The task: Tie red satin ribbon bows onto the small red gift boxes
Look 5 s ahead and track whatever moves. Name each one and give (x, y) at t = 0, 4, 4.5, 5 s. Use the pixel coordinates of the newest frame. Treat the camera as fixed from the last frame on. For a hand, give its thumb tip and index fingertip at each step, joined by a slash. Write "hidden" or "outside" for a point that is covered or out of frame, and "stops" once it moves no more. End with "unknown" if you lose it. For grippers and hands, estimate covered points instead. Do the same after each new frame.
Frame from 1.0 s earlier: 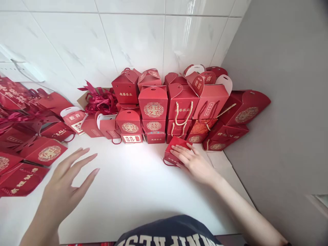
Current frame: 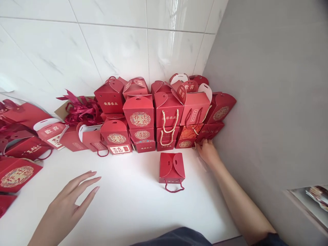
small red box with gold medallion: (18, 174) (107, 166) (163, 165) (189, 156)
small red box with gold medallion: outside outside (77, 180) (136, 170)
right hand: (199, 144)/(201, 142) (99, 184)/(98, 162) (162, 175)/(152, 169) (184, 163)/(179, 156)

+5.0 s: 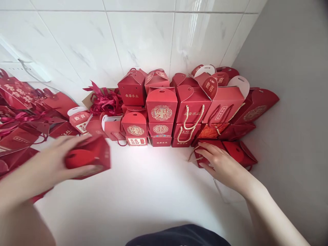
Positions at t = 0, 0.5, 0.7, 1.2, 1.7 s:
small red box with gold medallion: (146, 161) (186, 159) (185, 152) (188, 153) (188, 153)
small red box with gold lettering and medallion: (18, 164) (18, 164) (28, 191) (98, 163) (144, 152)
dark red box with red cord handle: hidden (17, 165) (17, 165) (17, 165) (58, 165)
right hand: (203, 161)/(196, 152) (177, 174)/(170, 163) (175, 162)/(169, 153) (169, 168)/(163, 156) (139, 165)/(139, 146)

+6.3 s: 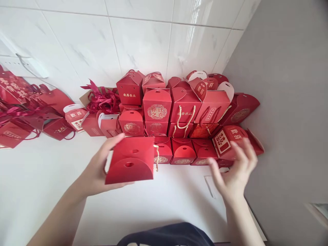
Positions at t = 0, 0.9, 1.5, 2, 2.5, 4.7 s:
red petal-top box with gold rope handle: (131, 161) (204, 137) stops
open pink gable box with white lining: (110, 125) (110, 125) (110, 128) (98, 140) hidden (194, 142)
small double-happiness gable box: (76, 117) (76, 117) (76, 117) (76, 117) (76, 117) (68, 131)
left hand: (136, 181)/(131, 137) (135, 153)/(135, 135) (102, 119)/(94, 116) (82, 132)/(79, 128) unknown
right hand: (207, 163)/(231, 145) (198, 152)/(213, 140) (199, 155)/(209, 149) (202, 154)/(212, 147) (212, 151)/(226, 144) (159, 191)/(153, 189)

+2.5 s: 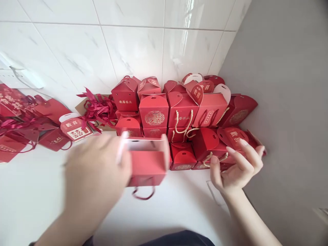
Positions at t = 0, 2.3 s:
small double-happiness gable box: (75, 128) (62, 143)
right hand: (212, 157)/(226, 150) (160, 202)/(153, 200)

